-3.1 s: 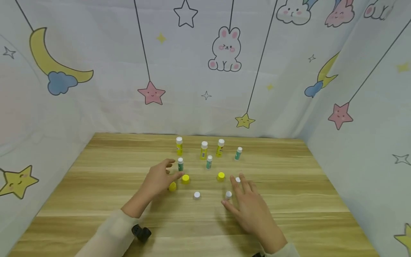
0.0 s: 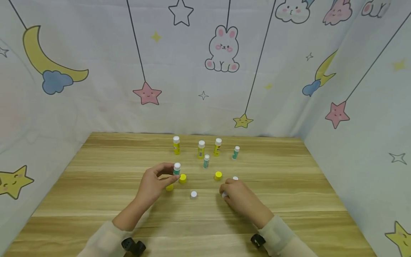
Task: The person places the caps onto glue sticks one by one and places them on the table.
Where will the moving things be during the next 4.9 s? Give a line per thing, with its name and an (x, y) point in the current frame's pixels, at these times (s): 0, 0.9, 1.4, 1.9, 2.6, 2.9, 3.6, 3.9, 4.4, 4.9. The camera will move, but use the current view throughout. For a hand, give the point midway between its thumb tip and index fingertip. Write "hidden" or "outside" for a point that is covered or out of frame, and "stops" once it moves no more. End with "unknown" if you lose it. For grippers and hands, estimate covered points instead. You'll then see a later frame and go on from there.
green glue stick: (177, 171) (182, 172) (188, 174) (194, 175) (198, 177) (197, 177) (199, 178) (199, 179) stops
white glue stick cap: (224, 194) (217, 183) (215, 177) (212, 175) (210, 177) (208, 177) (209, 177) (209, 179) stops
left hand: (176, 172) (183, 171) (188, 175) (191, 176) (194, 178) (195, 178) (196, 179) (198, 180) stops
right hand: (218, 194) (213, 183) (211, 177) (209, 175) (207, 177) stops

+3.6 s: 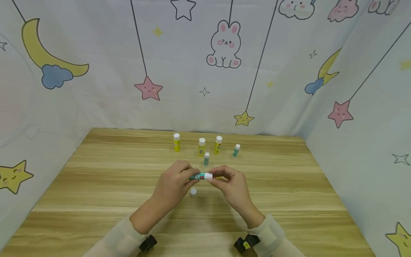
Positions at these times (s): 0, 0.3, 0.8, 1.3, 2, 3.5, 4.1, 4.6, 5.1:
green glue stick: (198, 176) (199, 177) (200, 178) (202, 179) (218, 174) (275, 158) stops
white glue stick cap: (209, 176) (209, 177) (210, 178) (212, 178) (229, 173) (278, 151) stops
left hand: (196, 177) (198, 178) (199, 180) (200, 180) (197, 179) (187, 177) (188, 177) (193, 170) (198, 160)
right hand: (205, 175) (206, 177) (206, 176) (207, 177) (225, 171) (272, 149) (273, 147) (273, 155) (254, 171)

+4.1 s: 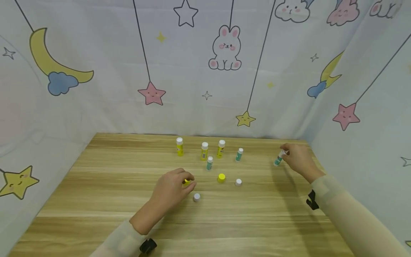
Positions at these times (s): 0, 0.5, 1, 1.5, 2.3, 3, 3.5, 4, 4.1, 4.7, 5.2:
green glue stick: (209, 164) (209, 164) (209, 164) (209, 164) (211, 161) (211, 160) (213, 159) (209, 159) (207, 161) (199, 167) (196, 168)
left hand: (192, 181) (196, 174) (201, 164) (206, 161) (208, 161) (209, 161) (210, 159) (207, 161) (206, 162) (198, 169) (195, 170)
right hand: (276, 151) (277, 158) (257, 175) (246, 180) (241, 178) (241, 179) (238, 178) (233, 177) stops

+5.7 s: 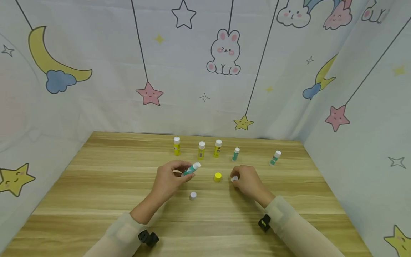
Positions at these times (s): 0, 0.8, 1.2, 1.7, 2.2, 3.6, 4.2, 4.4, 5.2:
green glue stick: (191, 170) (190, 171) (192, 171) (194, 172) (196, 174) (198, 178) (200, 180) stops
white glue stick cap: (234, 179) (235, 177) (229, 176) (221, 176) (219, 175) (211, 178) (213, 180) stops
left hand: (190, 170) (190, 171) (192, 172) (194, 173) (195, 175) (198, 179) (200, 181) (201, 181) (203, 183)
right hand: (228, 178) (230, 176) (225, 175) (218, 175) (216, 175) (209, 176) (210, 179) stops

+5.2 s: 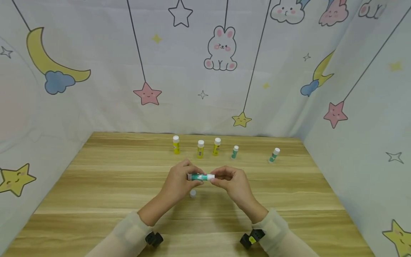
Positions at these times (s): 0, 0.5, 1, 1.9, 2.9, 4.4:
green glue stick: (199, 177) (201, 177) (217, 175) (276, 169) (279, 157) (278, 156)
white glue stick cap: (211, 176) (212, 176) (228, 173) (285, 164) (284, 152) hidden
left hand: (200, 179) (200, 179) (197, 178) (192, 177) stops
right hand: (207, 176) (209, 174) (225, 171) (278, 162) (277, 150) (269, 147)

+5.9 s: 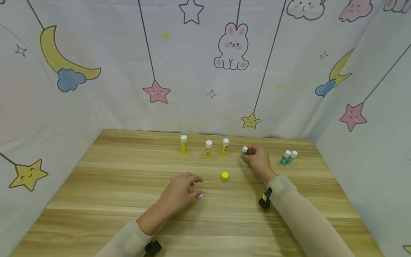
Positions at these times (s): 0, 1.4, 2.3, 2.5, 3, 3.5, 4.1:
green glue stick: (243, 153) (245, 160) (244, 167) (241, 169) (237, 174) (231, 178) (227, 180)
white glue stick cap: (200, 196) (200, 194) (201, 190) (203, 187) (207, 180) stops
left hand: (200, 186) (200, 193) (201, 189) (203, 186) (205, 179) stops
right hand: (239, 152) (240, 160) (239, 167) (236, 169) (232, 174) (227, 179) (224, 180)

